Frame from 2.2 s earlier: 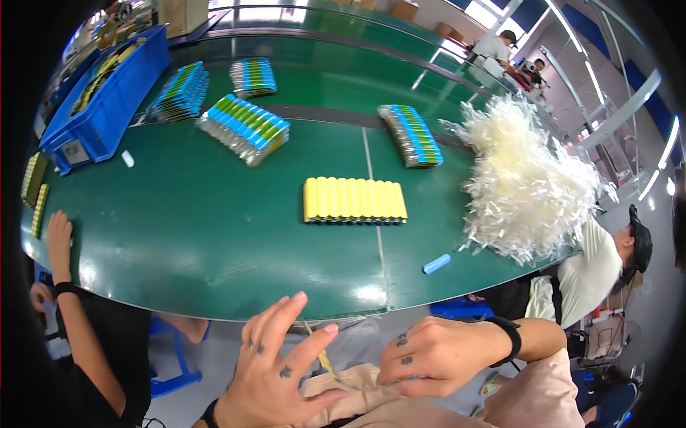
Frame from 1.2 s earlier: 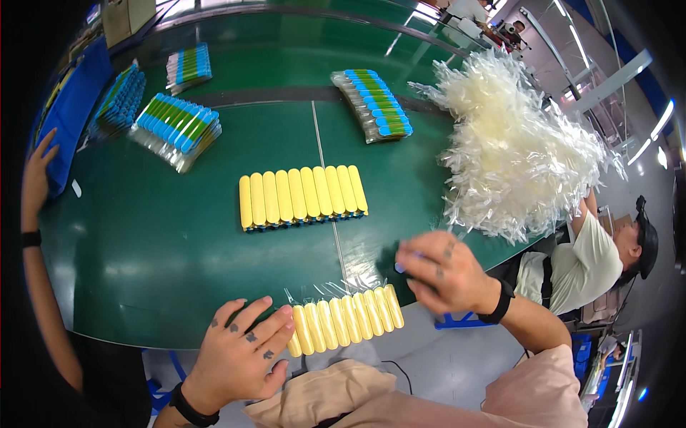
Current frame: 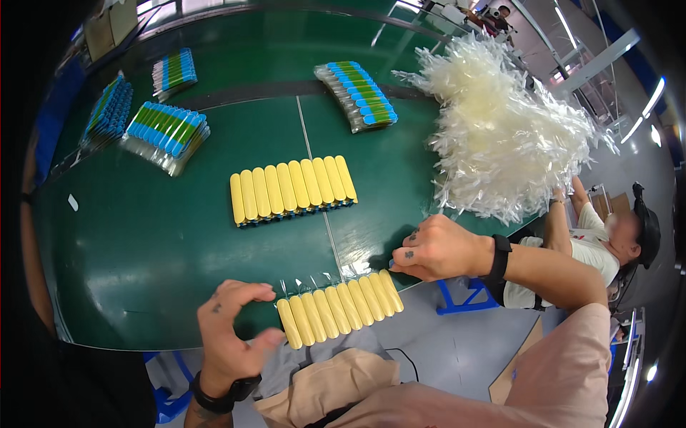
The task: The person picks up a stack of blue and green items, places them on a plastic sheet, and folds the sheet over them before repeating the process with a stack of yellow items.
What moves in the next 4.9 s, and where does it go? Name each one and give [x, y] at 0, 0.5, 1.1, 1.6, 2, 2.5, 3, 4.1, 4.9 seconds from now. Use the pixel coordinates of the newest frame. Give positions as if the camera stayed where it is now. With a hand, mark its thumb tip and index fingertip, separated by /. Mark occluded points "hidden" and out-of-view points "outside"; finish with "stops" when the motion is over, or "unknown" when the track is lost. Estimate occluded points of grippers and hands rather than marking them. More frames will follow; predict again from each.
strip of yellow-backed blue-green tabs: [340, 309] [315, 283] [299, 290] [304, 279] [312, 289] [323, 288] [322, 283] [328, 282] [299, 234]
small light blue scraper: [392, 263] hidden hidden hidden hidden hidden hidden hidden [409, 251]
left hand: [281, 334]/[265, 287] [283, 281]/[277, 275] [287, 283]/[281, 290] [282, 280]/[277, 285] [282, 283]/[276, 287] [282, 282]/[276, 290] [282, 285]/[277, 290] [292, 305]/[292, 286] [232, 233]/[228, 212]
right hand: [401, 269]/[413, 263] [318, 297]/[314, 265] [307, 299]/[310, 283] [324, 288]/[322, 270] [326, 296]/[326, 280] [337, 299]/[347, 275] [340, 288]/[358, 263] [384, 281]/[366, 258] [359, 212]/[354, 193]

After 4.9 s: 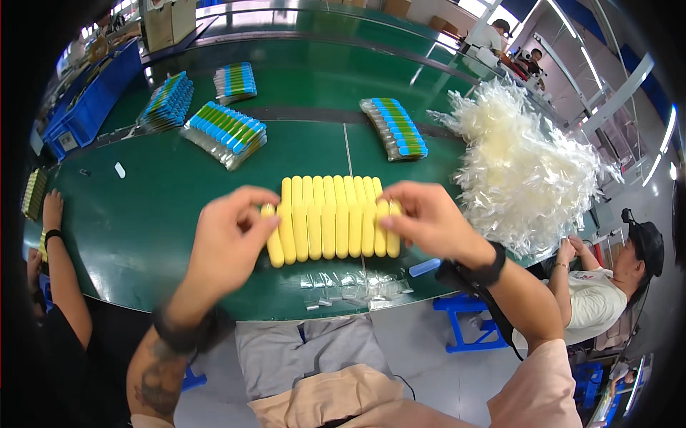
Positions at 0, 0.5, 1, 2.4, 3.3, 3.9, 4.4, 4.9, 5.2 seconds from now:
strip of yellow-backed blue-green tabs: [331, 231] [329, 197] stops
thick stack of blue-green strips: [394, 128] [394, 128] [394, 128] [394, 128] [396, 130] [393, 130] [395, 124] [357, 113] [201, 231]
clear plastic backing film: [355, 291] [355, 291] [333, 290] [531, 162] hidden hidden hidden hidden hidden
left hand: [274, 223]/[273, 206] [289, 225]/[281, 171] [266, 277]/[261, 239] [273, 292]/[269, 273] [273, 287]/[268, 274] [271, 285]/[268, 271] [272, 283]/[270, 268] [267, 280]/[261, 256] [140, 256]/[142, 229]
right hand: [382, 222]/[379, 208] [365, 223]/[364, 170] [342, 317]/[319, 257] [527, 161]/[537, 166] [398, 111]/[411, 119] [386, 126]/[404, 135] [391, 117]/[392, 125] [362, 103]/[351, 110] [184, 221]/[207, 198]

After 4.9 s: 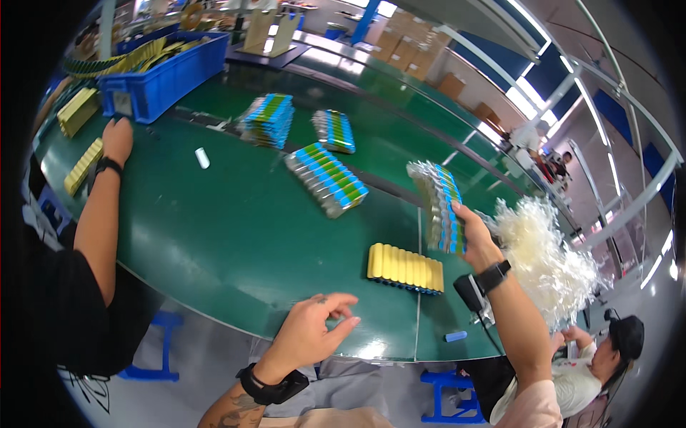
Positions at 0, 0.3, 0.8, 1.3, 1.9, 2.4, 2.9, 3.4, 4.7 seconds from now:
thick stack of blue-green strips: [441, 207] [298, 262] [260, 247] [254, 240] [255, 231] [238, 231] stops
thin stack of blue-green strips: hidden hidden hidden [295, 256] [381, 320] [322, 295] [314, 280] [313, 280] [308, 279]
left hand: [352, 320]/[350, 300] [241, 264]/[233, 235] [228, 249]/[219, 221] [236, 251]/[229, 228] [310, 286]/[312, 258] [271, 298]/[276, 274] [318, 336]/[319, 312] [314, 329]/[316, 318] [203, 148]/[220, 149]
right hand: [450, 202]/[437, 203] [302, 251]/[309, 234] [261, 258]/[280, 222] [290, 261]/[310, 228] [395, 315]/[388, 287] [352, 298]/[346, 272] [353, 355]/[348, 309] [346, 366]/[339, 329] [332, 368]/[324, 323]

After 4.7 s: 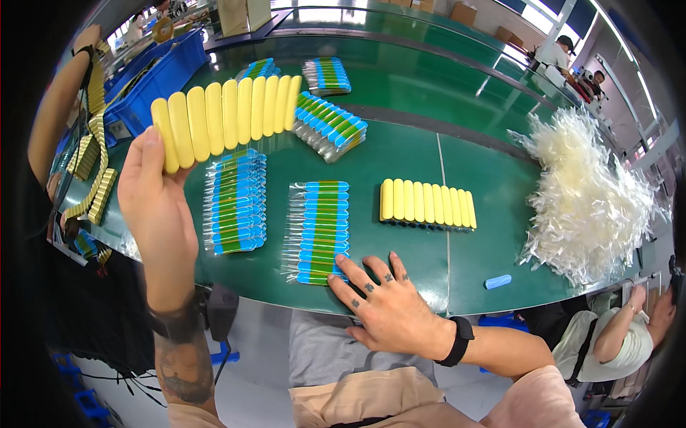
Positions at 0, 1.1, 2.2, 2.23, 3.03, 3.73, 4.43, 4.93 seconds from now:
strip of yellow-backed blue-green tabs: [227, 116] [458, 327] [441, 310] [440, 311] [458, 285] [422, 275] [431, 269] [433, 272]
left hand: [153, 135]/[173, 129] [395, 338]/[414, 329] [393, 320]/[391, 311] [391, 320]/[389, 312] [414, 280]/[411, 275] [408, 268]/[401, 273] stops
right hand: [355, 327]/[337, 278] [501, 332]/[496, 317] [428, 287]/[429, 279] [414, 284]/[413, 277] [480, 274]/[479, 249] [415, 281]/[423, 274] [436, 280]/[439, 268] [440, 287]/[445, 273]

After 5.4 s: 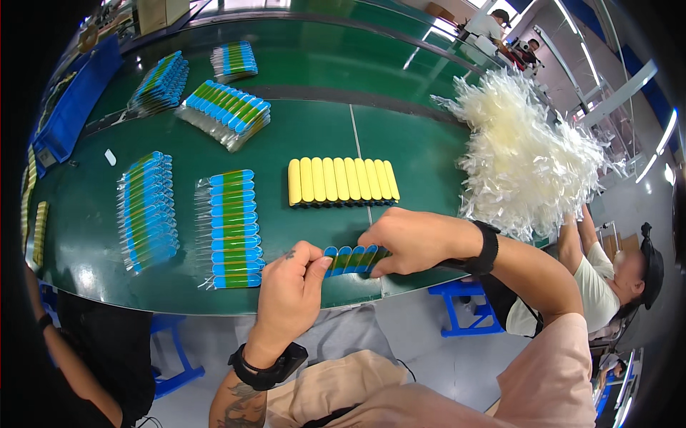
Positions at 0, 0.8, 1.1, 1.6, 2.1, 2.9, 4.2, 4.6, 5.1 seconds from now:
strip of yellow-backed blue-green tabs: [361, 259] [376, 245] [370, 245] [372, 248] [371, 244] [385, 247] [386, 247] [367, 255] [369, 260]
left hand: [325, 259]/[317, 265] [336, 250]/[327, 254] [335, 247]/[325, 254] [339, 252]/[331, 256] [339, 250]/[330, 253] [341, 251]/[331, 252] [342, 250]/[333, 254] [339, 249]/[331, 254] [334, 247]/[330, 241]
right hand: [373, 272]/[377, 257] [396, 253]/[397, 239] [399, 255]/[398, 240] [400, 264]/[399, 246] [396, 255]/[412, 238] [409, 241]/[409, 237] [430, 253]/[422, 235] [370, 248]/[390, 241] [360, 245]/[398, 235]

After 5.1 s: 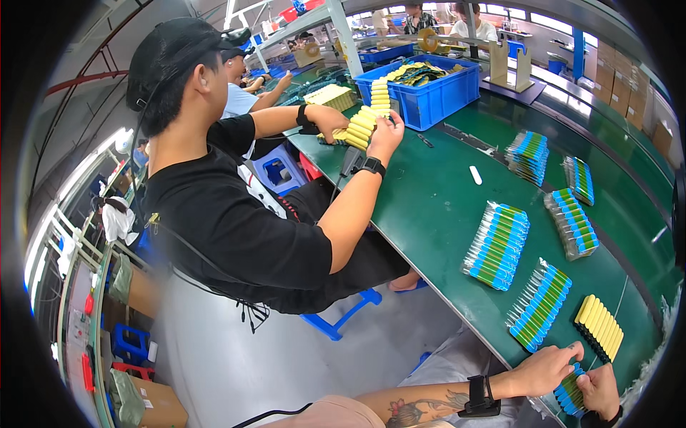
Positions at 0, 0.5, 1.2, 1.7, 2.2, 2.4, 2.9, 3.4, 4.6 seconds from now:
strip of yellow-backed blue-green tabs: [571, 391] [569, 396] [573, 395] [575, 392] outside [539, 426] [606, 327] stops
left hand: [573, 366]/[574, 361] [567, 374]/[571, 374] [559, 386]/[572, 373] [553, 392]/[561, 385] outside [515, 424]/[531, 411] [598, 302]/[597, 293] [580, 304]/[585, 291] [566, 379]/[549, 376]
right hand: [578, 377]/[590, 389] [571, 387]/[586, 382] [584, 382]/[591, 387] [589, 407]/[594, 385] unknown

